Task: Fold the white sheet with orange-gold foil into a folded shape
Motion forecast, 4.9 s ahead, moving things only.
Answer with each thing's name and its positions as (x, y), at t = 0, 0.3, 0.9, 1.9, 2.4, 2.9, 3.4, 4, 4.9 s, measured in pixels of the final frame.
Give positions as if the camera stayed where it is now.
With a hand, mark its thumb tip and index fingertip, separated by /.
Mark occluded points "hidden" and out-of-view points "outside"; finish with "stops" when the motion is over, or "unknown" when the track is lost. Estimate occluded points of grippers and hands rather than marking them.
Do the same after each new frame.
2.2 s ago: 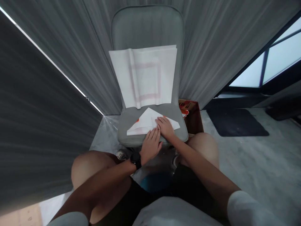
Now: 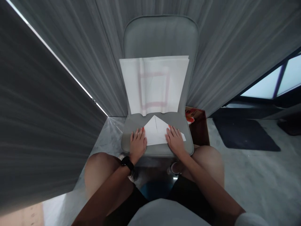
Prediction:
folded white sheet with orange-gold foil: (156, 132) (156, 132) (156, 132) (151, 139) (148, 133) (147, 131) stops
left hand: (144, 138)/(145, 129) (145, 139)/(145, 129) (146, 139)/(146, 129) (156, 154)/(154, 158) (141, 151)/(137, 147) (143, 164)/(147, 153) (145, 160)/(148, 155) (143, 157)/(142, 156) (144, 157)/(142, 157)
right hand: (166, 135)/(165, 129) (170, 136)/(172, 128) (172, 136)/(174, 128) (170, 160)/(160, 156) (158, 157)/(154, 154) (152, 156)/(147, 156) (152, 154)/(151, 154) (151, 153)/(151, 154) (150, 152)/(152, 154)

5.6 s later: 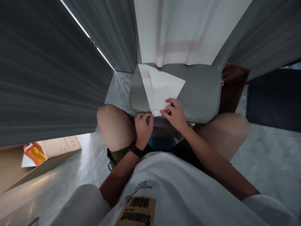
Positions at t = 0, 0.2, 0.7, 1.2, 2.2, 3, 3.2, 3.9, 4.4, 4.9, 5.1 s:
folded white sheet with orange-gold foil: (160, 87) (160, 88) (160, 87) (160, 88) (170, 99) (174, 101) (172, 101) (167, 101) (170, 100) (170, 97) (174, 100)
left hand: (152, 116)/(152, 117) (152, 114)/(153, 117) (153, 113)/(153, 117) (153, 111)/(153, 119) (161, 123)/(158, 130) (161, 122)/(161, 125) (160, 121)/(159, 126) (168, 124)/(169, 129) (161, 121)/(169, 129) (149, 116)/(163, 124) (143, 112)/(150, 115)
right hand: (161, 111)/(165, 115) (161, 110)/(165, 114) (161, 109)/(165, 113) (161, 109)/(165, 113) (169, 123)/(168, 131) (174, 124)/(168, 128) (174, 122)/(168, 129) (171, 122)/(169, 132) (173, 122)/(168, 131) (171, 124)/(166, 132) (184, 120)/(182, 128)

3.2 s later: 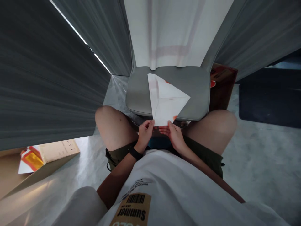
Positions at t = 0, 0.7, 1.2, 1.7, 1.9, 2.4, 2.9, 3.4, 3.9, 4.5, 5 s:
folded white sheet with orange-gold foil: (166, 100) (161, 100) (163, 99) (163, 97) (166, 99) (170, 88) (172, 87) (172, 87) (172, 89) (180, 94) (179, 95)
left hand: (155, 120)/(155, 124) (162, 122)/(164, 127) (156, 119)/(164, 127) (144, 116)/(158, 122) (138, 111)/(146, 114) (137, 93)/(138, 91) (159, 100)/(154, 104) (150, 105)/(152, 101) (151, 115)/(159, 108) (170, 119)/(175, 117) (170, 116)/(175, 116)
right hand: (167, 120)/(162, 127) (165, 120)/(164, 129) (166, 120)/(163, 129) (165, 121)/(161, 130) (177, 117)/(176, 125) (195, 78)/(193, 76) (181, 126)/(177, 120) (163, 118)/(158, 108) (166, 118)/(160, 114) (184, 122)/(180, 119) (186, 124)/(179, 119)

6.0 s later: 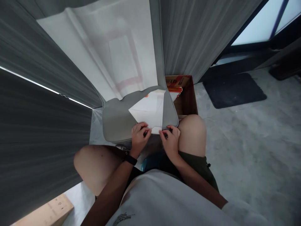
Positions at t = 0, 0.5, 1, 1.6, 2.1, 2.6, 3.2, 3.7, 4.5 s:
left hand: (150, 129)/(149, 132) (150, 129)/(148, 131) (150, 128)/(149, 130) (150, 128)/(149, 124) (150, 128)/(149, 123) (148, 129)/(146, 119) (145, 128)/(143, 121) (150, 137)/(151, 131) (150, 132)/(149, 133)
right hand: (161, 130)/(161, 133) (163, 128)/(163, 131) (161, 127)/(161, 131) (161, 127)/(163, 130) (151, 141)/(151, 129) (154, 141)/(159, 129) (159, 142)/(162, 134) (158, 136)/(162, 134) (158, 135)/(158, 135)

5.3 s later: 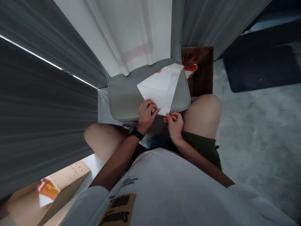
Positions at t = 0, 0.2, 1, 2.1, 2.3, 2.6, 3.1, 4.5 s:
folded white sheet with orange-gold foil: (161, 88) (160, 88) (149, 104) (150, 92) (148, 91) (148, 92) (151, 93) (149, 91)
left hand: (159, 108)/(156, 110) (158, 108)/(156, 108) (160, 121)/(159, 130) (121, 100)/(124, 98) (123, 88)/(119, 80) (125, 87)/(126, 77) (129, 90)/(130, 84) (130, 98)/(125, 84)
right hand: (166, 113)/(171, 115) (166, 112)/(170, 115) (166, 122)/(170, 121) (170, 77)/(170, 74) (167, 81)/(167, 77) (164, 77)/(167, 71) (162, 79)/(165, 76) (127, 94)/(126, 91)

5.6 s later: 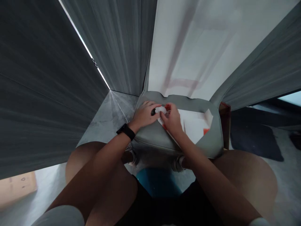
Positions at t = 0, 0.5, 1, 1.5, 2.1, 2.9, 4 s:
left hand: (158, 113)/(162, 107) (157, 114)/(161, 112) (154, 115)/(160, 112) (158, 122)/(162, 113) (157, 126)/(158, 113) (164, 122)/(165, 111) (206, 110)/(199, 100)
right hand: (161, 111)/(164, 105) (163, 113)/(159, 112) (161, 116)/(159, 116) (162, 117)/(160, 114) (160, 124)/(162, 113) (177, 131)/(174, 118) (207, 114)/(207, 111)

